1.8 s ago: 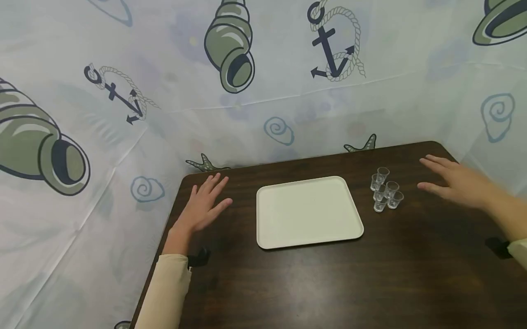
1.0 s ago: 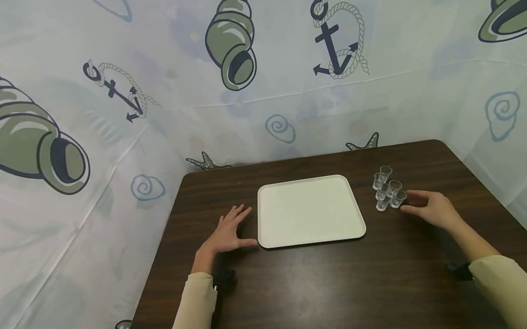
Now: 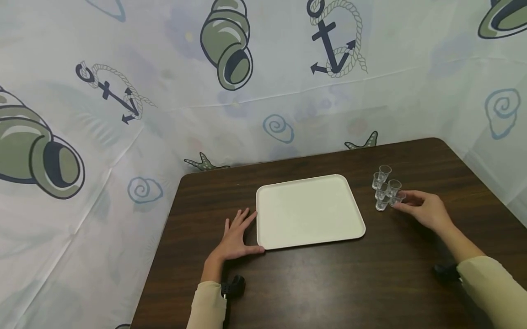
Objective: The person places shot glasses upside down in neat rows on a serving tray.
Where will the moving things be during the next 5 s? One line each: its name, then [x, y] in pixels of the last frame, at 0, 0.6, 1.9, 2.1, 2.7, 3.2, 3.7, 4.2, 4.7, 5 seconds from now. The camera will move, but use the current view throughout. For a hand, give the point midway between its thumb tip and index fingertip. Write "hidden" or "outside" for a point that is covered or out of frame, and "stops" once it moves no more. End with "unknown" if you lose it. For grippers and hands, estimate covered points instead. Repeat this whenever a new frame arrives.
clear shot glass: [397, 198] [403, 200] [343, 183] [338, 184] hidden hidden hidden [327, 188] stops
right hand: [390, 199] [393, 200] [338, 183] [333, 184] [328, 188] [322, 192] [318, 190] [321, 178] [380, 154] [403, 168]

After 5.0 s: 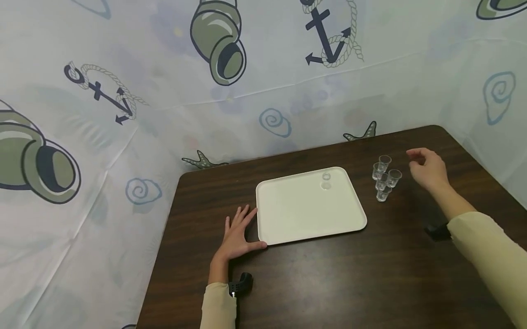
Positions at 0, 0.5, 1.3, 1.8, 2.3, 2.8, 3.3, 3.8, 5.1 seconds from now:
clear shot glass: [393, 178] [393, 178] [393, 178] [407, 170] [414, 156] [394, 148] [361, 160] [338, 184] hidden
right hand: [402, 157] [389, 180] [384, 179] [398, 171] [405, 156] [386, 147] [352, 161] [335, 181] [329, 192]

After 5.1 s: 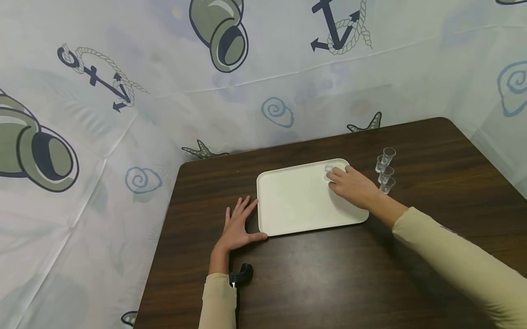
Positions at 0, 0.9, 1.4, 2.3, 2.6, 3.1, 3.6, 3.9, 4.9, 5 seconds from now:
clear shot glass: [388, 155] [388, 155] [388, 155] [388, 155] [388, 155] [385, 156] [387, 157] [391, 158] [410, 143] [408, 142]
right hand: [331, 186] [328, 187] [340, 168] [393, 155] [387, 157] [381, 157] [379, 157] [384, 158] [403, 143] [401, 141]

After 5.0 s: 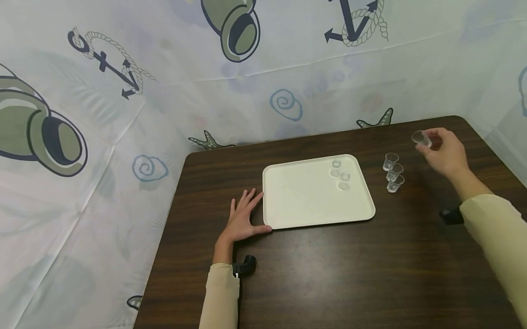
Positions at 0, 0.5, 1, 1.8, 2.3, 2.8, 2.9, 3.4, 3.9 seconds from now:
clear shot glass: [422, 140] [401, 140] [360, 175] hidden hidden hidden hidden [353, 194] [353, 194]
right hand: [414, 139] [390, 141] [357, 172] [349, 193] [347, 194] [345, 194] [345, 193] [351, 184] [391, 144]

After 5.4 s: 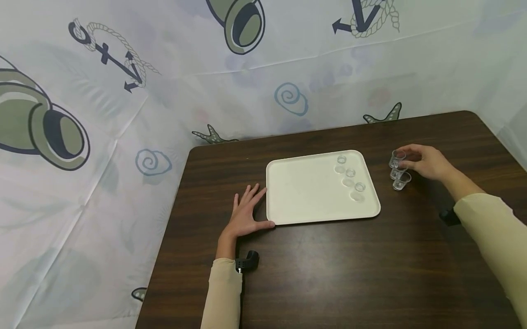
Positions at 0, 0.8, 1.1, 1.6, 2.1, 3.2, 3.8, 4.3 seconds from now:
clear shot glass: [396, 159] [410, 153] [414, 147] [404, 130] [360, 139] hidden hidden hidden
right hand: [390, 157] [402, 153] [406, 147] [397, 129] [350, 141] [317, 171] [317, 173] [312, 171]

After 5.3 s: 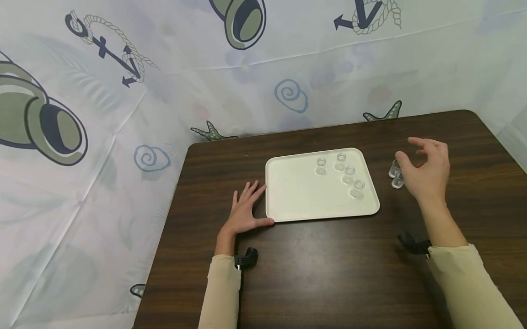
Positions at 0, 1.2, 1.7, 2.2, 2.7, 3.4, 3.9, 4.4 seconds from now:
clear shot glass: [399, 181] [401, 180] [401, 179] [409, 180] [434, 164] [379, 151] [338, 172] hidden
right hand: [395, 147] [389, 179] [389, 180] [398, 178] [423, 162] [368, 151] [332, 173] [325, 180]

